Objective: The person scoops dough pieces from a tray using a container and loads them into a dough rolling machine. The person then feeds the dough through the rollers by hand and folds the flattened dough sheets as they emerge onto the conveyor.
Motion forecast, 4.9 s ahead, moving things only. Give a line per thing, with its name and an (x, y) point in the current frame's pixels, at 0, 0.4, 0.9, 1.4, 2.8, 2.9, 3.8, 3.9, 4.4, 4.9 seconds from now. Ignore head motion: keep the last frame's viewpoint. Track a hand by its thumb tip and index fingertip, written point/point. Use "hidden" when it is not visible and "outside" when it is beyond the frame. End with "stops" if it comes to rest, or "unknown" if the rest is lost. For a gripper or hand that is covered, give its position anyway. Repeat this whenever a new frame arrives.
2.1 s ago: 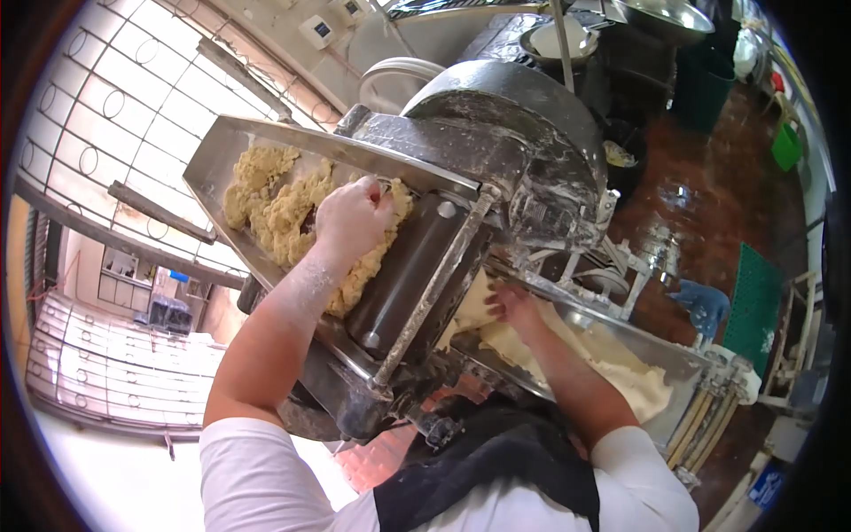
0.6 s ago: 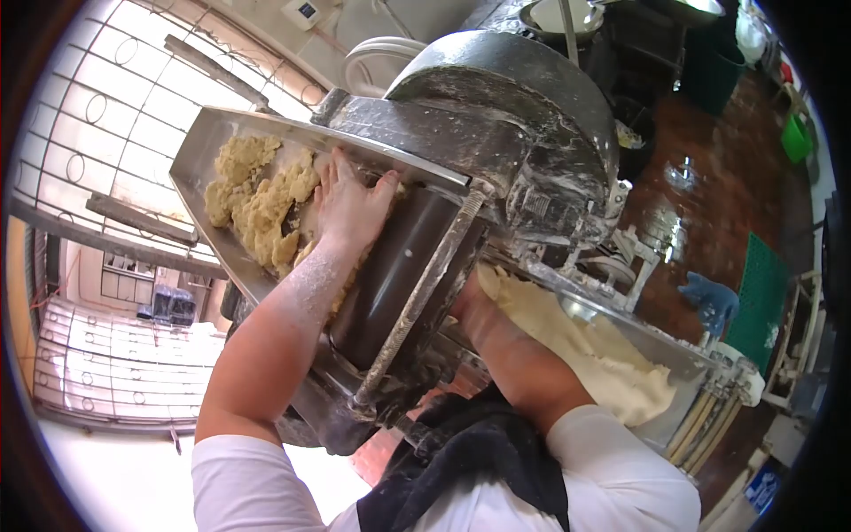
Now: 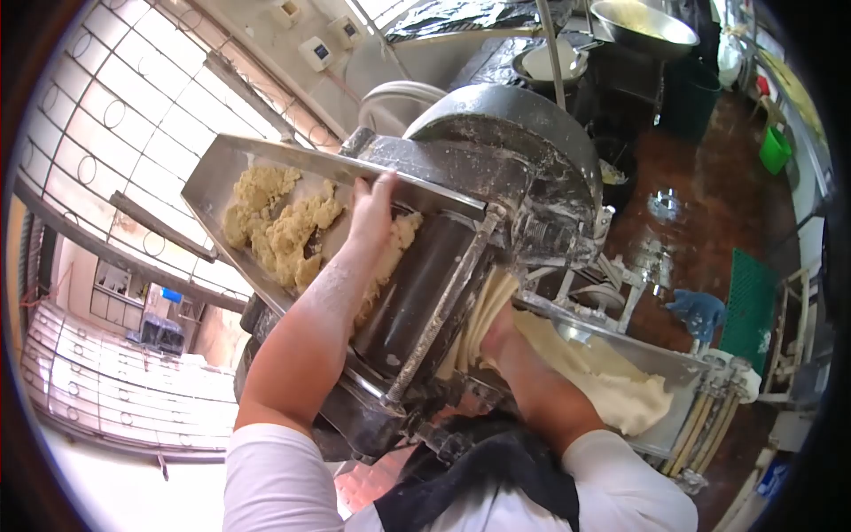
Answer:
large heap of dough pieces: (298, 237) (312, 245) (362, 253) (356, 260) (364, 261) (367, 261) (363, 265) (362, 265) (358, 262) (364, 262)
long pleated dough sheet: (479, 319) (500, 336) (539, 362) (553, 364) (625, 355) stops
flattened dough sheet: hidden hidden hidden hidden hidden hidden (490, 330) (498, 331) (540, 349) (551, 364)
left hand: (383, 172)/(361, 170) (300, 203)/(290, 214) (358, 222)/(345, 212) (357, 214)/(355, 212) (367, 213)/(354, 229) (366, 215)/(352, 229) (359, 231)/(352, 251) (357, 232)/(351, 252) (324, 274)/(312, 276) (367, 239)/(359, 259)
right hand: (495, 274)/(468, 271) (538, 295)/(510, 288) (579, 310)/(548, 303) (629, 349)/(594, 345) (474, 307)/(461, 312) (458, 285)/(434, 295) (520, 292)/(476, 294) (524, 300)/(487, 303) (581, 352)/(576, 348) (622, 354)/(627, 345)

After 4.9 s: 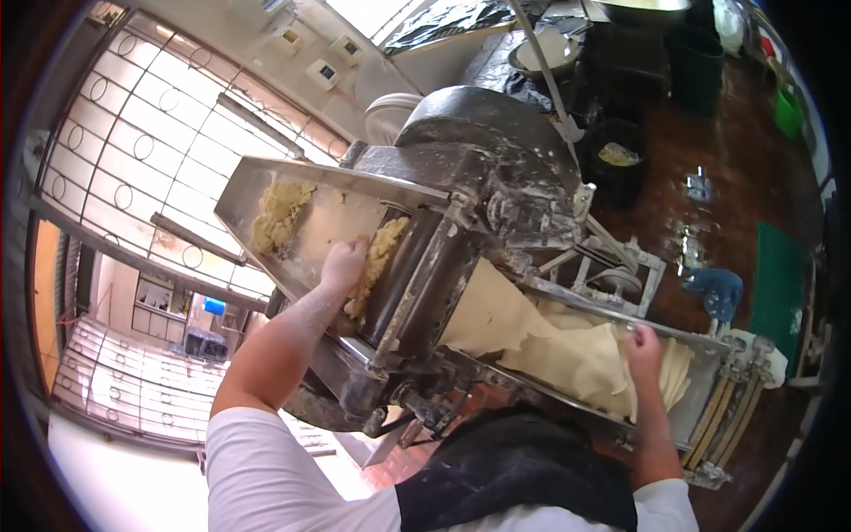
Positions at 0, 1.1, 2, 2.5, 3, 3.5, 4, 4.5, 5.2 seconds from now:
large heap of dough pieces: (379, 259) (382, 277) (382, 277) hidden hidden hidden hidden hidden hidden
small heap of dough pieces: (279, 214) (279, 214) (279, 214) (279, 214) (279, 214) (279, 214) (271, 218) (284, 228) (249, 256)
flattened dough sheet: (552, 346) (599, 353) hidden hidden hidden hidden hidden hidden hidden
flattened dough sheet: hidden (473, 308) (532, 334) (558, 348) (597, 360) (573, 376) stops
left hand: (366, 235)/(363, 253) (328, 185)/(333, 209) (216, 315)/(230, 321) (214, 331)/(228, 337) (173, 266)/(182, 256) (186, 222)/(198, 214) (260, 192)/(270, 185) (270, 203)/(277, 198) (177, 232)/(181, 221)
right hand: (626, 335)/(632, 326) (500, 270)/(459, 280) (575, 348)/(574, 343) (615, 366)/(615, 353) (687, 384)/(693, 375) (472, 376)/(491, 355) (306, 371)/(313, 353) stops

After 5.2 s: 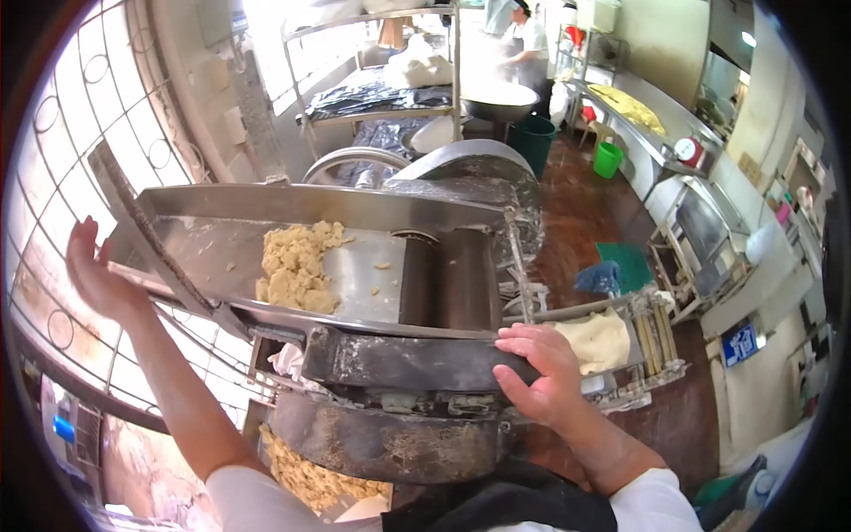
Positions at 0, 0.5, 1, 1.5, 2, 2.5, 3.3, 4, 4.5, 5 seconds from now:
small heap of dough pieces: (298, 266) (307, 268) (362, 276) (421, 277) (421, 281) (427, 270) (430, 251) (418, 288) (423, 292) (414, 298)
flattened dough sheet: hidden hidden hidden hidden hidden hidden hidden (475, 351) (481, 343) (488, 335)
left hand: (98, 227)/(108, 210) (291, 227)/(266, 244) (347, 222)/(336, 249) (416, 225)/(389, 241) (425, 232)/(414, 236) (431, 239)/(421, 246) (437, 234)/(426, 244) (425, 232)/(412, 252) (440, 238)/(426, 256) (428, 261)/(421, 260)
right hand: (501, 368)/(507, 343) (572, 354)/(569, 327) (603, 315)/(599, 313) (588, 323)/(583, 321) (567, 321)/(561, 321) (468, 287)/(444, 302) (456, 305)/(443, 312) (485, 325)/(480, 321) (456, 280)/(437, 291) (460, 304)/(443, 312)

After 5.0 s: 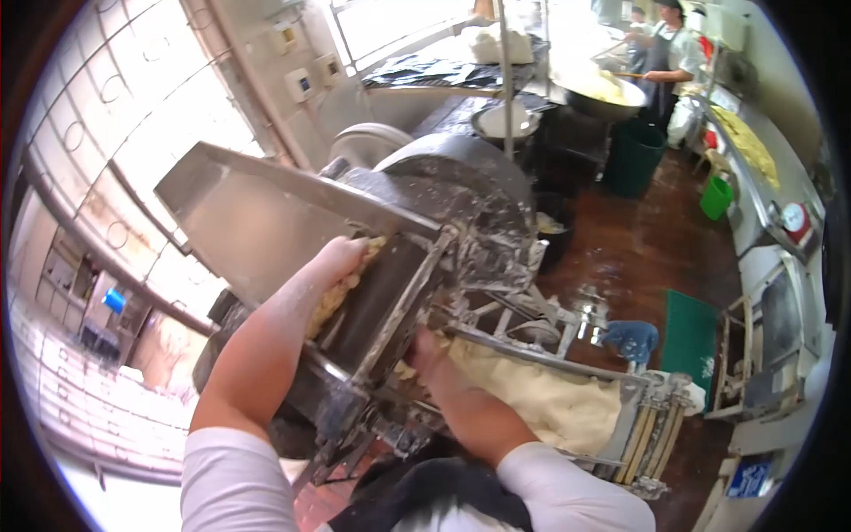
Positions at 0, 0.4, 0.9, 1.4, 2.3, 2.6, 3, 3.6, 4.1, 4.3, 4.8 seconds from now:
small heap of dough pieces: (340, 290) (332, 290) (342, 287) (340, 295) (310, 326) (310, 326) hidden hidden hidden hidden hidden
flattened dough sheet: (432, 353) (437, 349) (442, 368) (442, 367) (418, 376) (442, 368) (477, 384) (509, 402) (509, 423) (486, 437) (486, 437)
left hand: (363, 259)/(361, 256) (321, 255)/(317, 256) (336, 285)/(344, 279) (351, 262)/(337, 290) (352, 507)/(339, 478) (464, 519)/(435, 497) (372, 525)/(377, 507) (367, 521)/(381, 505) (308, 493)/(315, 481) (280, 488)/(282, 480) (267, 510)/(269, 511)
right hand: (405, 311)/(390, 312) (454, 346)/(447, 337) (462, 371)/(460, 361) (454, 347)/(451, 346) (422, 333)/(411, 334) (470, 354)/(466, 346) (527, 377)/(526, 369) (589, 400)/(588, 393) (591, 403)/(610, 391) (562, 432)/(577, 418) (442, 479)/(447, 478)

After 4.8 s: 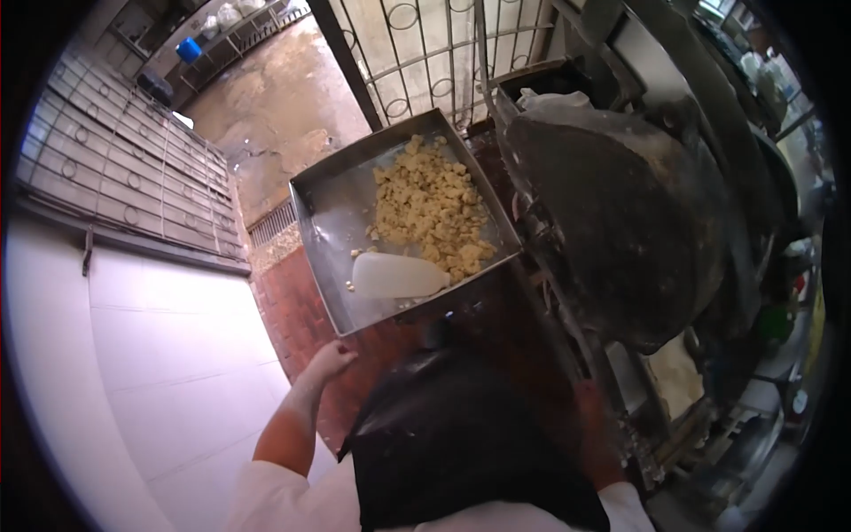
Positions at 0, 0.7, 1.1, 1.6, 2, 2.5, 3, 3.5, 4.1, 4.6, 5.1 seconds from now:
white plastic jug scoop: (396, 275) (396, 275) (396, 275) (367, 245) (371, 247) (351, 249) (411, 282) (425, 221) (425, 213) (421, 213) (389, 203)
scoopful of dough pieces: hidden hidden hidden hidden hidden hidden hidden (431, 234) (419, 229) (416, 228) (402, 221)
left hand: (356, 354)/(350, 353) (352, 292)/(346, 285) (361, 273)/(359, 281) (355, 216)/(357, 223) (339, 217)/(339, 222) (347, 196)/(347, 200) (397, 134)/(396, 141) (427, 166)/(424, 158) (423, 181)/(421, 176) (420, 197)/(425, 194) (323, 165)/(344, 169)
right hand: (578, 384)/(578, 385) (444, 317)/(452, 312) (364, 296)/(374, 296) (339, 275)/(352, 266) (351, 275)/(378, 265) (323, 268)/(337, 272) (432, 260)/(425, 279) (417, 203)/(429, 217) (401, 205)/(414, 217) (400, 206)/(413, 223) (382, 218)/(401, 222)

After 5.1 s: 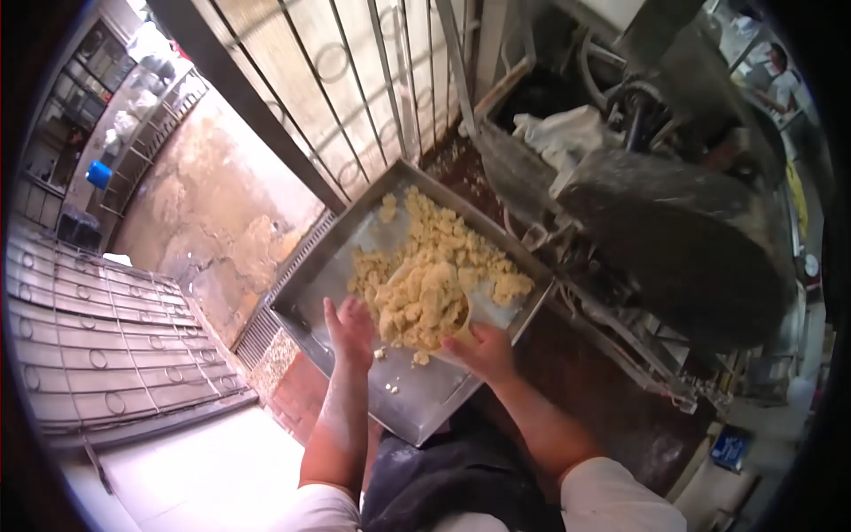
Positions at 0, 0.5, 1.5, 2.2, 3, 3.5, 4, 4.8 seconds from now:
white plastic jug scoop: (428, 314) (466, 427) hidden hidden hidden (747, 361) (696, 432) (527, 279)
scoopful of dough pieces: (419, 305) (439, 323) (775, 136) (601, 33) (595, 56) (576, 39) hidden hidden
left hand: (325, 298)/(345, 286) (414, 290)/(466, 305) unknown
right hand: (444, 343)/(455, 331) (488, 444)/(489, 433) unknown

